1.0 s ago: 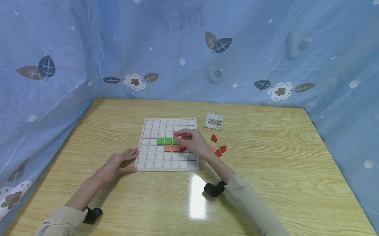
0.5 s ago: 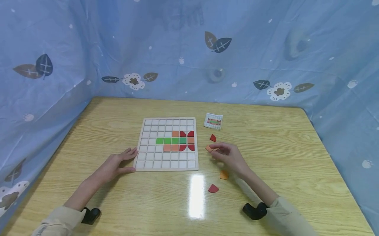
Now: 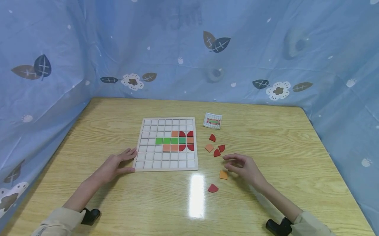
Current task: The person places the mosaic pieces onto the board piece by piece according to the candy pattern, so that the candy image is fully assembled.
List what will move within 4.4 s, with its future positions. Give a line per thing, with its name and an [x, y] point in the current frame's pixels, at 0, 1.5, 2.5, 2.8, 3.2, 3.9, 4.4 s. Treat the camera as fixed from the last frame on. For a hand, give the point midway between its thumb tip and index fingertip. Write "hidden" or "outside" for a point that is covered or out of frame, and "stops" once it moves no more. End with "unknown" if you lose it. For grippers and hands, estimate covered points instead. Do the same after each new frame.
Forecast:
salmon-orange square mosaic tile: [209, 148] [209, 146] [205, 140] [200, 137] [191, 134] [179, 132] [174, 132]
right hand: [225, 163] [211, 148] [208, 140] [203, 137] [194, 134] [182, 132] [176, 133]

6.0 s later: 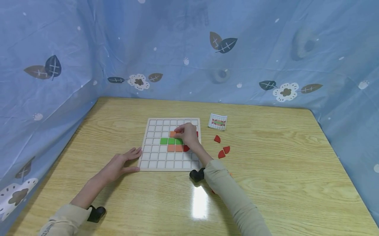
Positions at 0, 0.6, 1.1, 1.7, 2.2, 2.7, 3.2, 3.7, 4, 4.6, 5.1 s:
right hand: [174, 134] [174, 133] [191, 129] [229, 138] [229, 150] [228, 150] [229, 151] [229, 151] [229, 151] [230, 153] [231, 153]

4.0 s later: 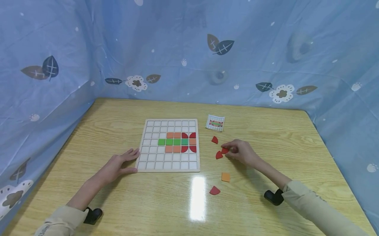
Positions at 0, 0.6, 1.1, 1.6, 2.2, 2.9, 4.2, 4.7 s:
red quarter-circle mosaic tile: [225, 151] [226, 151] [227, 150] [219, 150] [200, 148] [178, 144] [161, 148] [161, 149]
right hand: [226, 151] [228, 154] [229, 153] [221, 154] [201, 152] [177, 148] [160, 151] [163, 149]

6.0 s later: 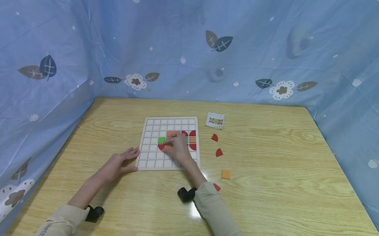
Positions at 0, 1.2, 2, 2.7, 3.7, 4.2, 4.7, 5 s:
right hand: [163, 148] [223, 149] [228, 163] [217, 139] [217, 138] [216, 139] [218, 139] [220, 137]

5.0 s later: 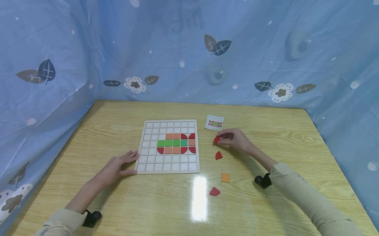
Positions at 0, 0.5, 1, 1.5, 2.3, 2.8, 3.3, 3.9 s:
red quarter-circle mosaic tile: [216, 140] [212, 132] [194, 131] [175, 131] [165, 137] [163, 137] stops
right hand: [219, 140] [215, 132] [196, 131] [177, 131] [165, 137] [163, 137] [164, 137] [183, 134]

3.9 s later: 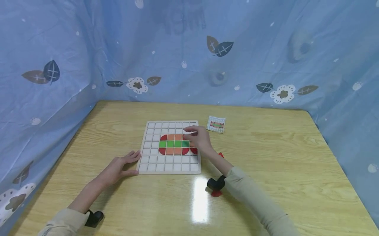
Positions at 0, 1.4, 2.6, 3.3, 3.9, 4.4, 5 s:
red quarter-circle mosaic tile: [221, 155] [220, 157] [220, 158] [219, 160] [220, 158] [214, 143] [195, 138]
right hand: [185, 134] [220, 159] [221, 159] [219, 162] [220, 160] [214, 145] [196, 140]

